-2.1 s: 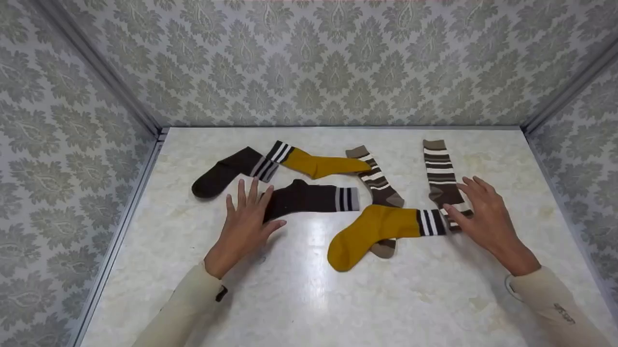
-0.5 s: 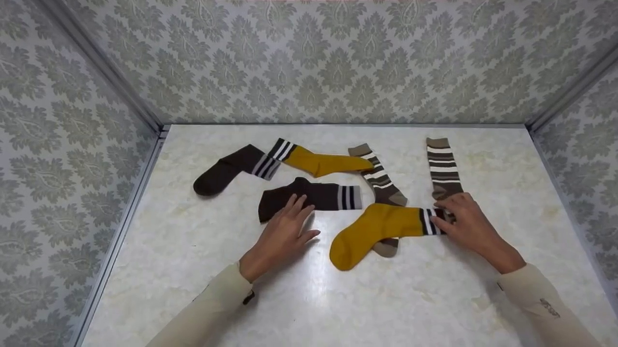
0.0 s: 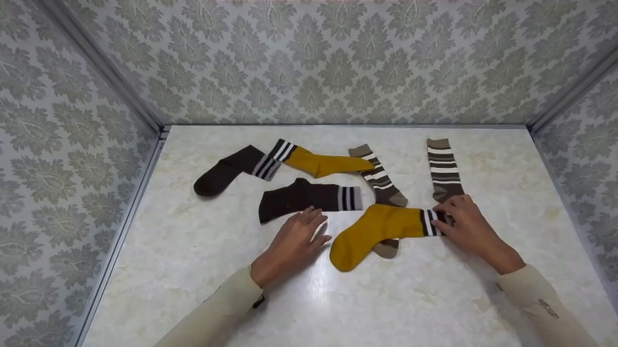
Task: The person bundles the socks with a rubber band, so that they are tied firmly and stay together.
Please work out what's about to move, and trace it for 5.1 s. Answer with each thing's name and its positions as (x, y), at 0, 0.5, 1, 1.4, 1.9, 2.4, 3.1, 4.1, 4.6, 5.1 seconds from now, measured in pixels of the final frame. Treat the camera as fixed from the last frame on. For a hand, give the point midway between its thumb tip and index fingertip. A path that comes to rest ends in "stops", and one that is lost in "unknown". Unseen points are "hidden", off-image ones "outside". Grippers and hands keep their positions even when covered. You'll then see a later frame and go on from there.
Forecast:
mustard yellow sock with striped cuff: (382, 223) (383, 223) (383, 223) (381, 223) (376, 224) (367, 221) (360, 209) (336, 217) (323, 234) (313, 242)
left hand: (323, 225) (334, 233) (338, 239) (333, 238) (324, 237) (312, 229) (305, 221) (279, 209) (267, 217) (255, 225)
right hand: (428, 214) (426, 213) (427, 214) (426, 215) (426, 220) (425, 217) (419, 207) (401, 203) (383, 211) (372, 218)

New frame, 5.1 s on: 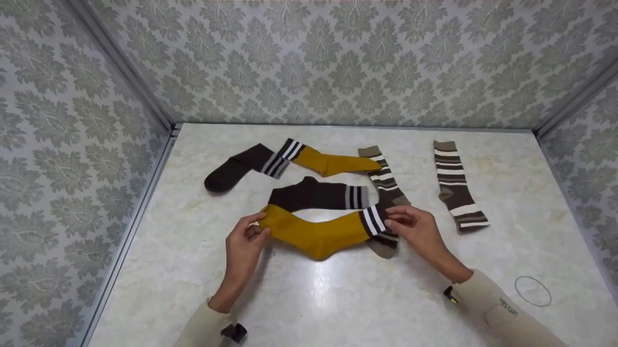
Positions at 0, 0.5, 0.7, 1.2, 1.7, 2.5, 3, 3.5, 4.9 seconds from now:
mustard yellow sock with striped cuff: (321, 239) (314, 245) (311, 245) (309, 246) (311, 246) (325, 244) stops
brown and white striped sock: (391, 196) (391, 196) (391, 196) (391, 196) (395, 197) (402, 193) (406, 191) (399, 189) (399, 189)
left hand: (264, 221) (258, 227) (255, 227) (253, 234) (259, 236) (268, 236) (273, 230) (278, 209) (285, 157)
right hand: (379, 216) (369, 222) (366, 226) (364, 232) (369, 236) (382, 241) (385, 234) (370, 205) (358, 161)

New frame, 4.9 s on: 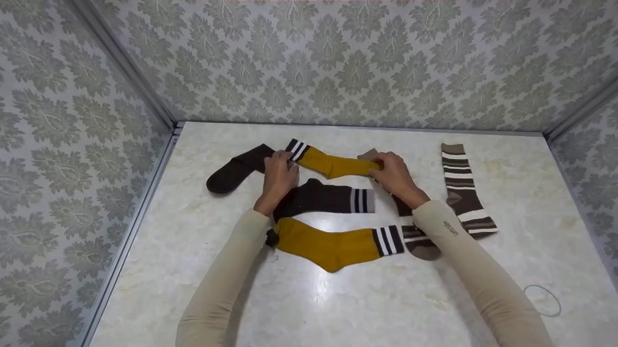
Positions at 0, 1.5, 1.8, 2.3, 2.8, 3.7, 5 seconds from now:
mustard yellow sock with striped cuff: (332, 167) (360, 177) (365, 178) (376, 183) (373, 187) (339, 191) (333, 215)
left hand: (289, 158) (335, 164) (354, 167) (369, 172) (362, 171) (317, 174) (288, 201)
right hand: (364, 164) (369, 152) (373, 152) (366, 155) (380, 162) (388, 210) (386, 217)

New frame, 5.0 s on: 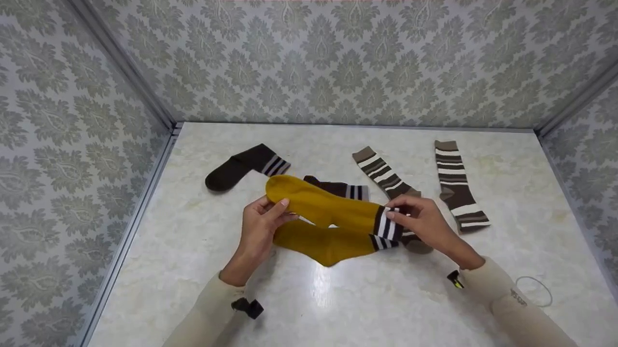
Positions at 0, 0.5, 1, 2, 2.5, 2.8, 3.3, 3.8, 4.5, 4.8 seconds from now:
mustard yellow sock with striped cuff: (328, 209) (329, 221) (334, 234) (338, 231) (337, 229) (336, 230) (339, 232) stops
left hand: (284, 196) (279, 214) (278, 230) (276, 231) (276, 235) (274, 228) (277, 231) (262, 215) (265, 195) (268, 190)
right hand: (380, 211) (375, 217) (376, 227) (375, 220) (375, 220) (376, 221) (380, 219) (376, 202) (358, 190) (359, 186)

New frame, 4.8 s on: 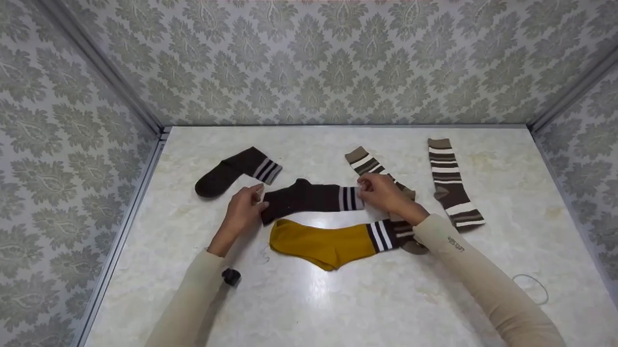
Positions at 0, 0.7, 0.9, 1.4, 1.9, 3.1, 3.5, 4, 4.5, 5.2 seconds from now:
dark brown sock with gray-striped cuff: (309, 197) (310, 197) (312, 200) (318, 201) (319, 197) (329, 217) (331, 231) (338, 243) (334, 246) (332, 246)
left hand: (260, 194) (265, 204) (271, 205) (273, 215) (271, 214) (274, 209) (275, 215) (279, 231) (272, 231) (269, 232)
right hand: (352, 187) (356, 189) (359, 189) (366, 191) (369, 189) (384, 203) (389, 216) (395, 227) (388, 228) (385, 231)

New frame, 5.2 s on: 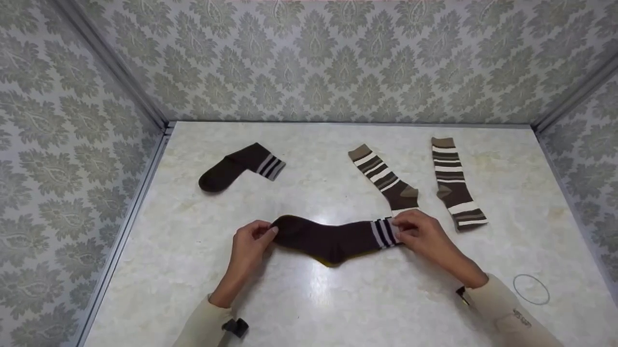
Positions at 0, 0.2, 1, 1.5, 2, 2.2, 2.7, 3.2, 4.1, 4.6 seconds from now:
left hand: (272, 228) (272, 228) (275, 227) (277, 223) (258, 209) (248, 205) (225, 198) (209, 193) (199, 183) (201, 186)
right hand: (387, 228) (387, 229) (383, 227) (383, 220) (378, 201) (370, 195) (346, 185) (325, 178) (284, 174) (273, 167)

